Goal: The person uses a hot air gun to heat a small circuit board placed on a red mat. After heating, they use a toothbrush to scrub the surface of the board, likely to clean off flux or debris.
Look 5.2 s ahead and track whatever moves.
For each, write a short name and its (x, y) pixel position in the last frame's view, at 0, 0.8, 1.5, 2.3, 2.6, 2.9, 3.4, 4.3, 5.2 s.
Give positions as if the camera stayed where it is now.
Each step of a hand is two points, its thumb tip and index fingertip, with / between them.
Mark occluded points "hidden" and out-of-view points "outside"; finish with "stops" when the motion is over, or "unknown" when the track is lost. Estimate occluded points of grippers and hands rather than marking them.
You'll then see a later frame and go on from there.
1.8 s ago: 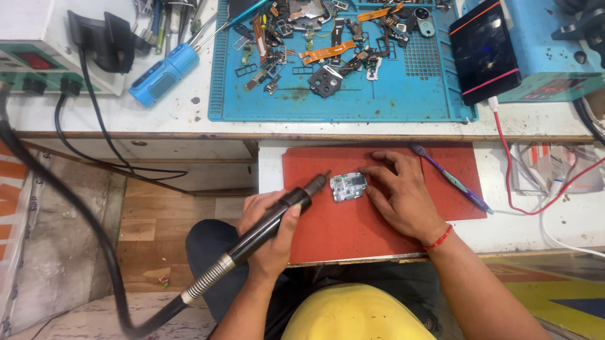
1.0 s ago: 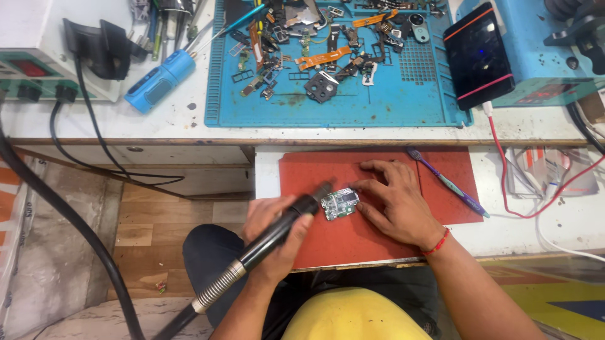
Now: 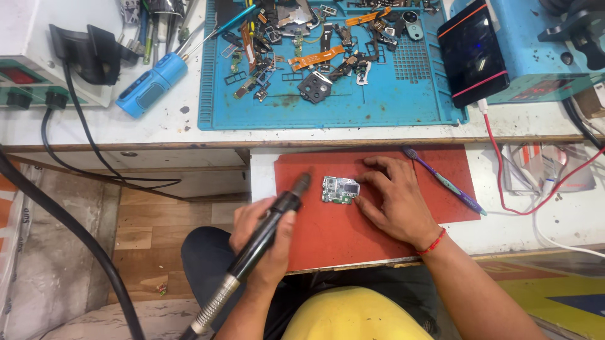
black hot air gun handpiece: (262, 237) (270, 241) (266, 236) (268, 250) (272, 251) (272, 258) (273, 257) (278, 253) (265, 243)
left hand: (292, 214)/(278, 204) (309, 225)/(296, 213) (298, 219)/(287, 207) (305, 238)/(295, 217) (309, 241)/(297, 221) (309, 245)/(296, 225) (309, 246)/(296, 225) (317, 244)/(303, 222) (295, 224)/(280, 210)
right hand: (360, 199)/(363, 179) (356, 209)/(359, 180) (363, 211)/(355, 185) (365, 210)/(356, 183) (364, 210)/(354, 184) (364, 208)/(358, 176) (368, 201)/(363, 183) (362, 207)/(354, 186) (364, 199)/(356, 178)

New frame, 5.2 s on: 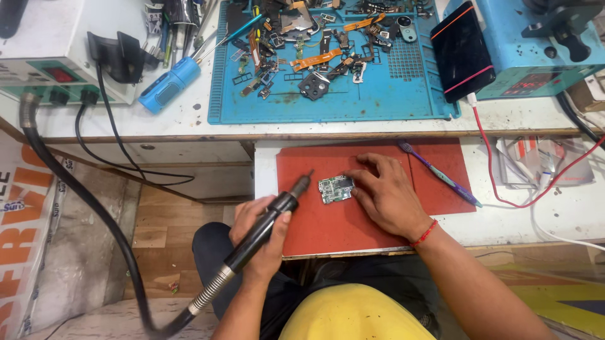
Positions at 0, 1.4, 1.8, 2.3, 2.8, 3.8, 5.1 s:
black hot air gun handpiece: (260, 232) (264, 234) (269, 245) (267, 245) (271, 245) (264, 247) (257, 235)
left hand: (288, 214)/(274, 202) (299, 227)/(286, 211) (302, 237)/(292, 217) (301, 238)/(291, 217) (306, 238)/(294, 216) (296, 234)/(284, 218) (290, 220)/(277, 207)
right hand: (356, 192)/(347, 172) (354, 191)/(347, 172) (344, 208)/(337, 178) (349, 206)/(345, 179) stops

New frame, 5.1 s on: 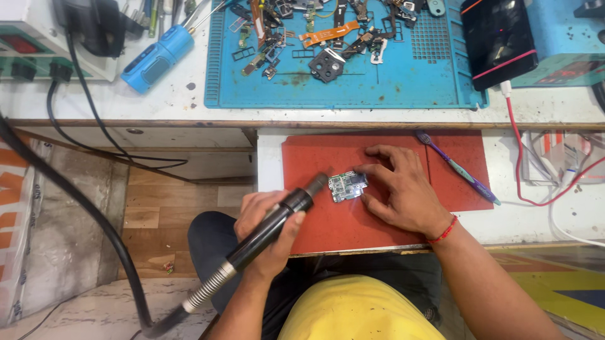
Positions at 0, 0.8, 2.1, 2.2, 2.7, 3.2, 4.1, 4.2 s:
black hot air gun handpiece: (268, 229) (281, 243) (274, 238) (266, 229) (268, 233) (269, 233) (267, 232) (278, 245)
left hand: (304, 214)/(288, 199) (319, 238)/(306, 213) (309, 222)/(295, 207) (298, 215)/(289, 203) (302, 218)/(290, 203) (305, 220)/(297, 209) (298, 214)/(285, 201) (315, 232)/(301, 209)
right hand: (367, 198)/(358, 170) (367, 195)/(360, 167) (368, 195)/(359, 170) (369, 196)/(358, 171) (367, 197)/(357, 168) (366, 196)/(359, 166) (368, 183)/(363, 162) (367, 185)/(361, 163)

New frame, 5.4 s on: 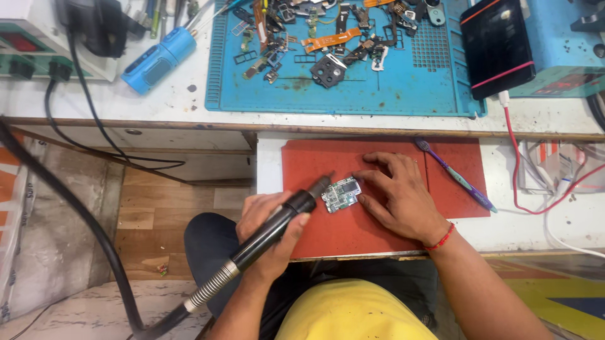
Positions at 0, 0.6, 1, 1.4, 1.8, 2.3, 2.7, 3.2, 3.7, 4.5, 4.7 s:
black hot air gun handpiece: (271, 229) (287, 242) (278, 240) (267, 235) (275, 247) (272, 242) (273, 244) (277, 246) (277, 243) (280, 237) (287, 244)
left hand: (308, 216)/(293, 202) (327, 240)/(312, 211) (316, 233)/(303, 215) (304, 223)/(293, 211) (310, 239)/(301, 220) (308, 230)/(296, 211) (313, 234)/(300, 216) (317, 238)/(303, 215) (320, 240)/(306, 214) (318, 230)/(301, 207) (328, 241)/(313, 213)
right hand: (362, 198)/(357, 174) (362, 198)/(355, 173) (362, 205)/(351, 176) (367, 195)/(363, 173) (354, 208)/(353, 179) (364, 203)/(354, 175) stops

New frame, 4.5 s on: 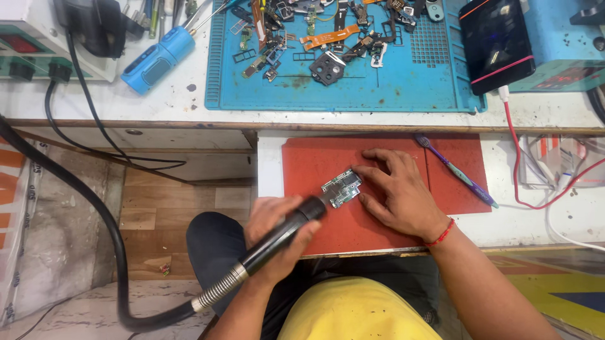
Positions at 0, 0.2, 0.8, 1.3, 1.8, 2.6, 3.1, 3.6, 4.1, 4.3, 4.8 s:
black hot air gun handpiece: (281, 235) (288, 242) (281, 230) (265, 231) (263, 231) (264, 236) (267, 233) (268, 234) (265, 230) (266, 232) (276, 234)
small green circuit board: (341, 188) (340, 186) (342, 188) (346, 183) (346, 185) (345, 199) (343, 199) (344, 201) (344, 199) (345, 198) (348, 195)
left hand: (318, 227)/(301, 205) (328, 238)/(313, 210) (315, 217)/(294, 197) (295, 211)/(283, 198) (293, 213)/(283, 201) (301, 222)/(288, 206) (305, 220)/(293, 211) (305, 218)/(290, 203) (298, 212)/(283, 199) (308, 223)/(296, 210) (313, 219)/(294, 203)
right hand: (363, 197)/(355, 167) (362, 197)/(355, 167) (362, 197)/(355, 167) (355, 197)/(359, 167) (363, 197)/(354, 173) (363, 211)/(352, 184) (364, 208)/(349, 185) (361, 212)/(353, 184) (361, 212)/(353, 183) (362, 210)/(355, 182) (363, 209)/(356, 179)

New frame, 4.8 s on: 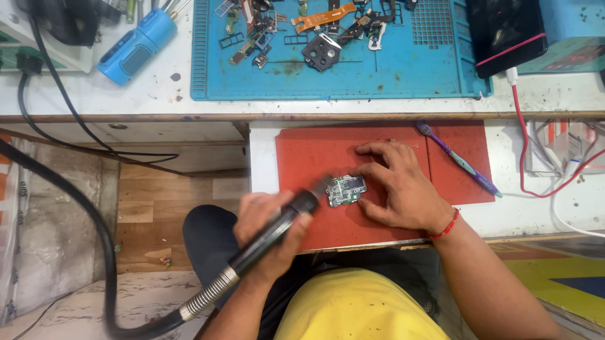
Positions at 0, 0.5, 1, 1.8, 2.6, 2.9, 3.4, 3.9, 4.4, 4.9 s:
black hot air gun handpiece: (271, 232) (266, 239) (271, 235) (268, 232) (257, 227) (253, 236) (284, 262) (13, 29) (53, 17) (42, 37)
purple and teal toothbrush: (459, 161) (459, 161) (459, 161) (459, 161) (459, 161) (459, 161) (459, 161) (459, 161) (459, 161) (442, 155)
left hand: (308, 217)/(290, 200) (303, 222)/(290, 207) (306, 219)/(288, 200) (300, 211)/(288, 202) (291, 210)/(278, 194) (291, 216)/(276, 195) (269, 267)/(270, 251) outside/(29, 78) (54, 79)/(92, 70) (333, 198)/(313, 157)
right hand: (362, 204)/(354, 173) (363, 200)/(354, 171) (363, 203)/(356, 173) (361, 202)/(353, 172) (364, 195)/(360, 168) (356, 203)/(353, 163) (323, 248)/(310, 208) (380, 224)/(408, 185) (374, 223)/(392, 189) (432, 151)/(435, 144)

